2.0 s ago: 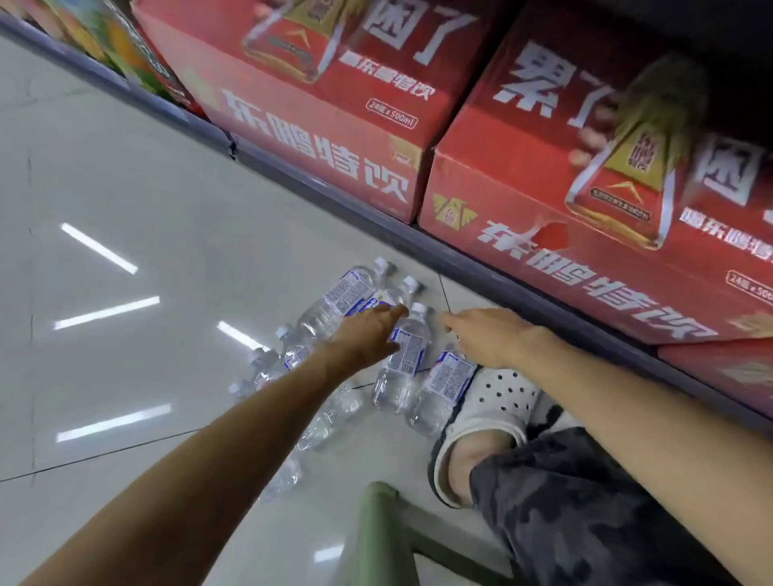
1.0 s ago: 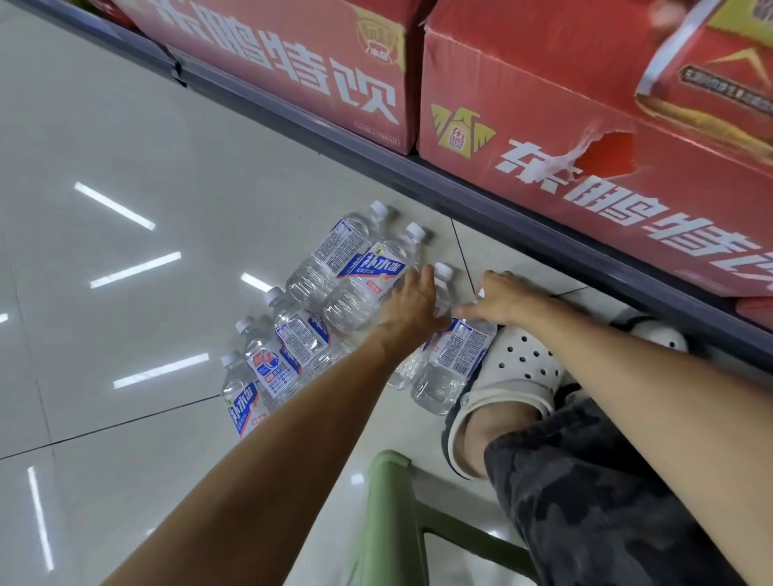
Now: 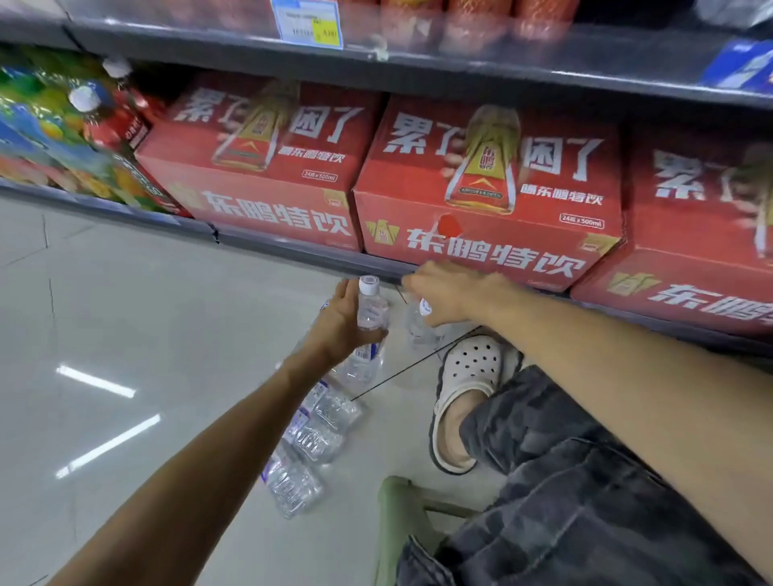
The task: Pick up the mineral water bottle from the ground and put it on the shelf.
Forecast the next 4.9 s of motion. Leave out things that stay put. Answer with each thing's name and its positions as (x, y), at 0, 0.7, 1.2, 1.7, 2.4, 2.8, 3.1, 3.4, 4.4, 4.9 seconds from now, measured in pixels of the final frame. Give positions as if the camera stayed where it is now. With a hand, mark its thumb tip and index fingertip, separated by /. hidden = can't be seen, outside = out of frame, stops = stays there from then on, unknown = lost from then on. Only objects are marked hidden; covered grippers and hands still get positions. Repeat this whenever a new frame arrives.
clear water bottle with blue label: (366, 332) (481, 100) hidden outside outside outside outside outside outside outside
clear water bottle with blue label: (423, 320) (723, 91) hidden hidden outside outside outside outside outside outside
left hand: (384, 334)/(366, 287) (505, 130)/outside unknown
right hand: (432, 313)/(420, 297) outside unknown

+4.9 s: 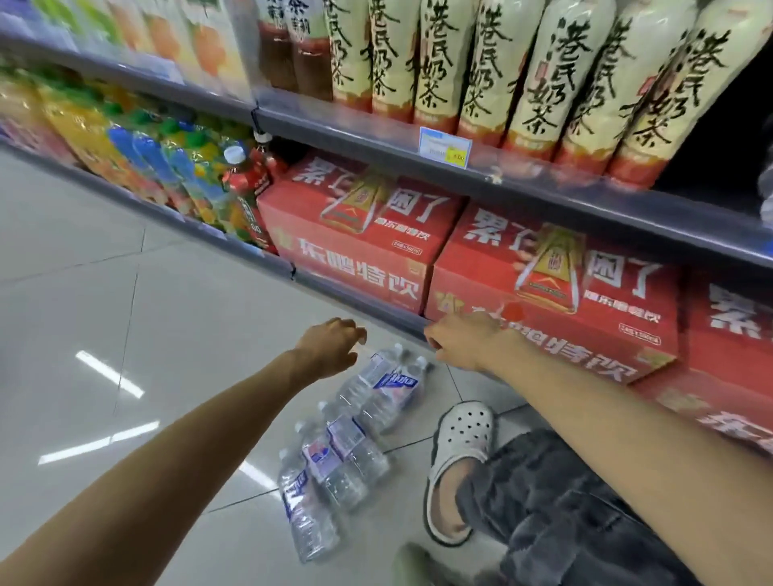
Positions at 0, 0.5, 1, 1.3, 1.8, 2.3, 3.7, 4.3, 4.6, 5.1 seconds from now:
clear water bottle with blue label: (370, 377) (370, 377) (370, 377) (383, 369) (366, 368) (367, 367) (662, 243) outside outside outside
clear water bottle with blue label: (394, 394) (394, 394) (394, 394) (395, 397) (392, 398) (391, 398) outside hidden hidden outside
left hand: (356, 351)/(364, 335) (357, 387)/(364, 366) (384, 386)/(375, 351) (386, 385)/(380, 347) (376, 374)/(366, 345) (381, 377)/(362, 343) (686, 279)/(716, 167) outside outside outside
right hand: (442, 342)/(439, 339) (443, 377)/(434, 375) (418, 375)/(428, 363) (406, 378)/(424, 373) (391, 376)/(422, 374) (379, 400)/(397, 370) outside outside unknown

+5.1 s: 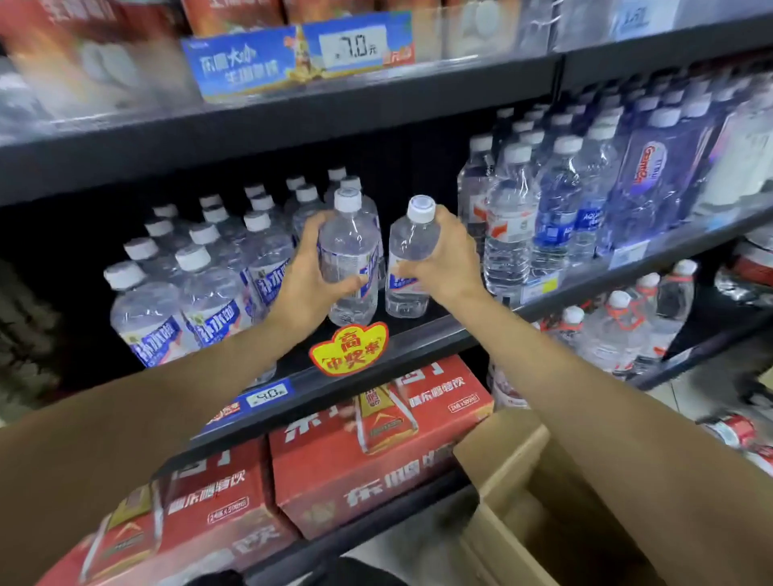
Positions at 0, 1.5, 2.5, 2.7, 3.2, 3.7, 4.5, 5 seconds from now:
clear water bottle with blue label: (349, 260) (327, 265) stops
clear water bottle with blue label: (412, 257) (370, 256) (339, 268) stops
left hand: (366, 279)/(339, 215) (320, 241)/(327, 196) (197, 313)/(212, 269) (74, 391)/(94, 340) outside outside outside outside
right hand: (390, 270)/(412, 220) (356, 257)/(372, 205) (305, 314)/(304, 277) (200, 370)/(195, 328) outside outside outside outside

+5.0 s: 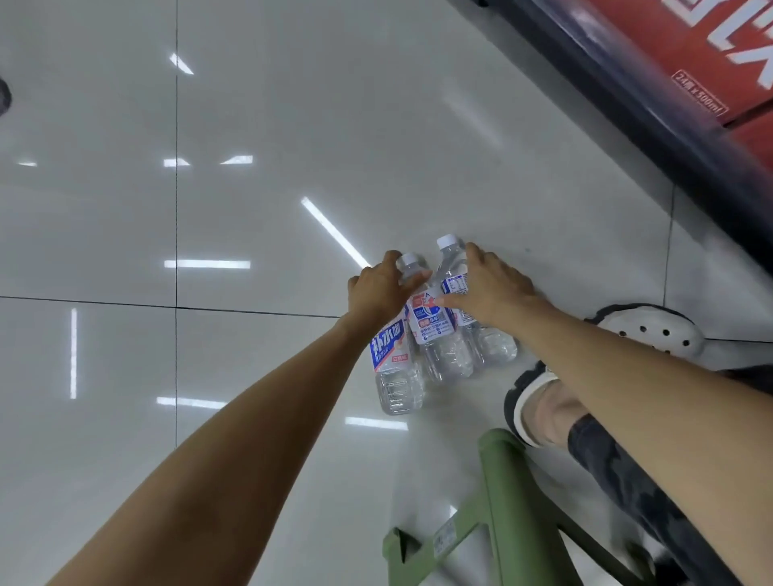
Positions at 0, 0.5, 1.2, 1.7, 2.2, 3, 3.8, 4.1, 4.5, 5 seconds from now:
clear water bottle with blue label: (473, 302) (492, 313) (557, 305) outside hidden hidden hidden hidden hidden hidden
clear water bottle with blue label: (434, 320) (438, 322) (476, 352) outside hidden hidden hidden hidden hidden hidden
left hand: (426, 268)/(399, 255) (431, 257)/(416, 258) (481, 309)/(458, 281) (756, 271)/(749, 189) unknown
right hand: (435, 297)/(468, 243) (468, 313)/(483, 264) (562, 330)/(580, 257) unknown

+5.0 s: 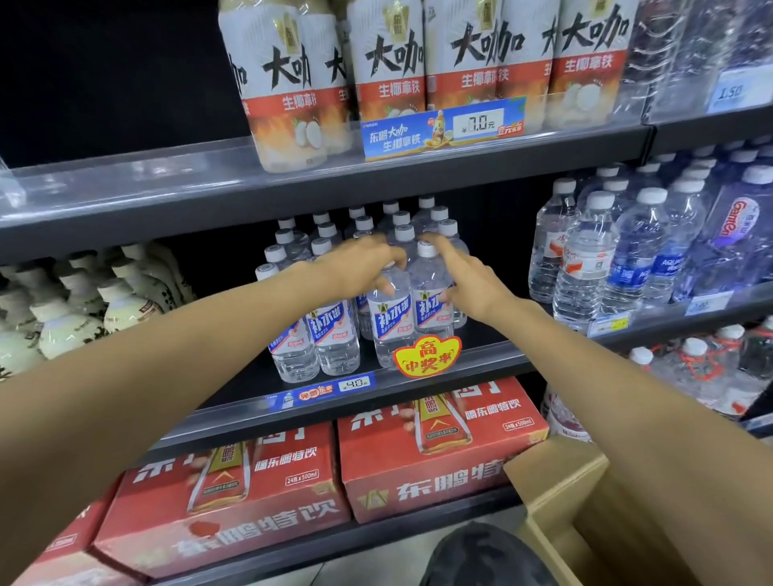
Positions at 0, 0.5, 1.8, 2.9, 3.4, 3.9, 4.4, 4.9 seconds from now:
clear water bottle with blue label: (430, 296) (415, 296) stops
clear water bottle with blue label: (390, 314) (372, 314) stops
left hand: (390, 288)/(399, 264) (366, 278)/(379, 270) outside outside outside outside outside outside
right hand: (450, 295)/(423, 236) (435, 295)/(404, 240) (10, 466)/outside outside outside outside outside outside

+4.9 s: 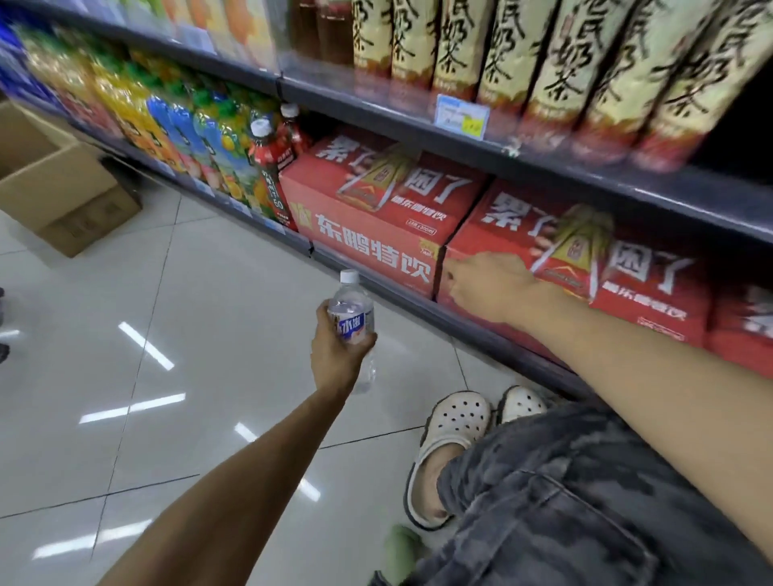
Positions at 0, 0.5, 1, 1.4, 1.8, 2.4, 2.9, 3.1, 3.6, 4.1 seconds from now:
clear water bottle with blue label: (353, 329) (523, 229) outside hidden hidden outside outside outside outside outside
left hand: (377, 333)/(340, 302) (551, 244)/(512, 181) outside unknown
right hand: (454, 278)/(446, 266) (676, 207)/(670, 171) outside outside unknown

